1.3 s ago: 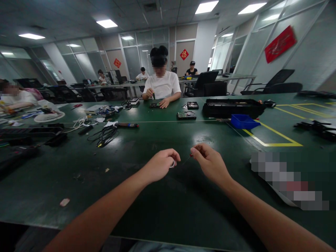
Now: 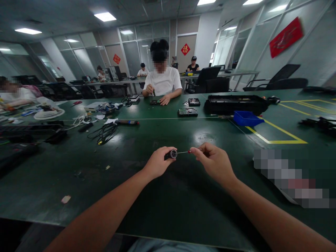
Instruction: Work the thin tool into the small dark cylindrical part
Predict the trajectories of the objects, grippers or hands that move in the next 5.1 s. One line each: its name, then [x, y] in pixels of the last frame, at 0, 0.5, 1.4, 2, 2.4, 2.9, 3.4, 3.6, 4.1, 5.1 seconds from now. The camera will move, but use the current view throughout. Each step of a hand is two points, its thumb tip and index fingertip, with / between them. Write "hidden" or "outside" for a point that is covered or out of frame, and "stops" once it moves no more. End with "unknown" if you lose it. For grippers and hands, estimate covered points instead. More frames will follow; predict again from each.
thin red-handled screwdriver: [189, 152] [190, 153] [194, 148] [190, 153] [190, 154] [191, 153] [196, 148] [193, 149] [193, 153] [195, 150]
small dark cylindrical part: [171, 155] [172, 156] [173, 155] [173, 156] [172, 155] [172, 156] [174, 156] [174, 157] [174, 158] [177, 158]
left hand: [175, 159]/[178, 150] [176, 160]/[178, 151] [177, 159]/[179, 149] [177, 161]/[179, 151] [176, 160]/[178, 150] [176, 161]/[179, 151] [176, 161]/[180, 151] [177, 162]/[180, 152] [177, 163]/[179, 153] [180, 162]/[181, 157]
right hand: [191, 149]/[195, 155] [194, 148]/[189, 146] [202, 140]/[198, 144] [192, 150]/[195, 154] [194, 148]/[190, 152] [194, 148]/[192, 146] [202, 139]/[199, 145] [200, 141]/[196, 145] [194, 147]/[193, 150] [197, 144]/[195, 148]

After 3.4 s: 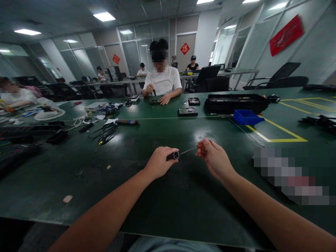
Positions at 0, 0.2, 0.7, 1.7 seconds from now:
right hand: [202, 138]/[199, 143] [200, 140]/[196, 144] [194, 145]/[193, 148] [197, 143]/[195, 147]

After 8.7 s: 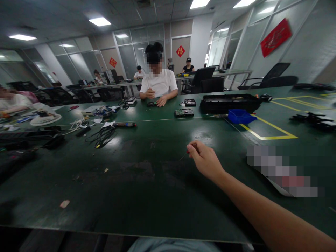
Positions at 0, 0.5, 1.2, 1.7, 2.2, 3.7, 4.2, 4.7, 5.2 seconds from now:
small dark cylindrical part: hidden hidden [81, 152] [167, 163] [173, 159] [171, 155] stops

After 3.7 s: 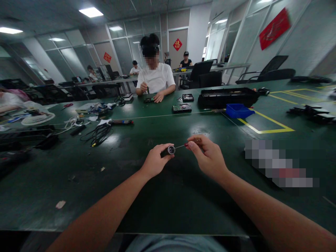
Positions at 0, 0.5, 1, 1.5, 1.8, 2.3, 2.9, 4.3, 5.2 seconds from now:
right hand: [189, 142]/[187, 141] [190, 142]/[187, 141] [187, 146]/[184, 143] [187, 146]/[182, 141] [188, 144]/[183, 141] [189, 141]/[189, 143] [195, 134]/[192, 138] [189, 141]/[185, 141] [189, 141]/[188, 142]

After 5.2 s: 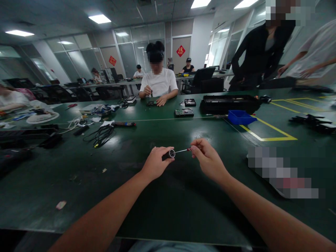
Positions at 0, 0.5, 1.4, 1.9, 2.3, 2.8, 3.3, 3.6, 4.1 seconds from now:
right hand: [192, 146]/[190, 146] [192, 147]/[189, 149] [193, 147]/[188, 147] [192, 144]/[190, 144] [197, 138]/[195, 143] [195, 141]/[193, 144] [190, 147]/[191, 149] [190, 147]/[189, 151] [193, 146]/[188, 145]

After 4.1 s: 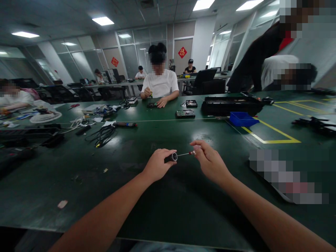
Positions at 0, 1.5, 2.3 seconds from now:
thin red-handled screwdriver: [190, 153] [188, 152] [194, 146]
small dark cylindrical part: [172, 157] [172, 159] [167, 148]
left hand: [175, 162]/[177, 151] [176, 163]/[179, 151] [172, 150]/[172, 144]

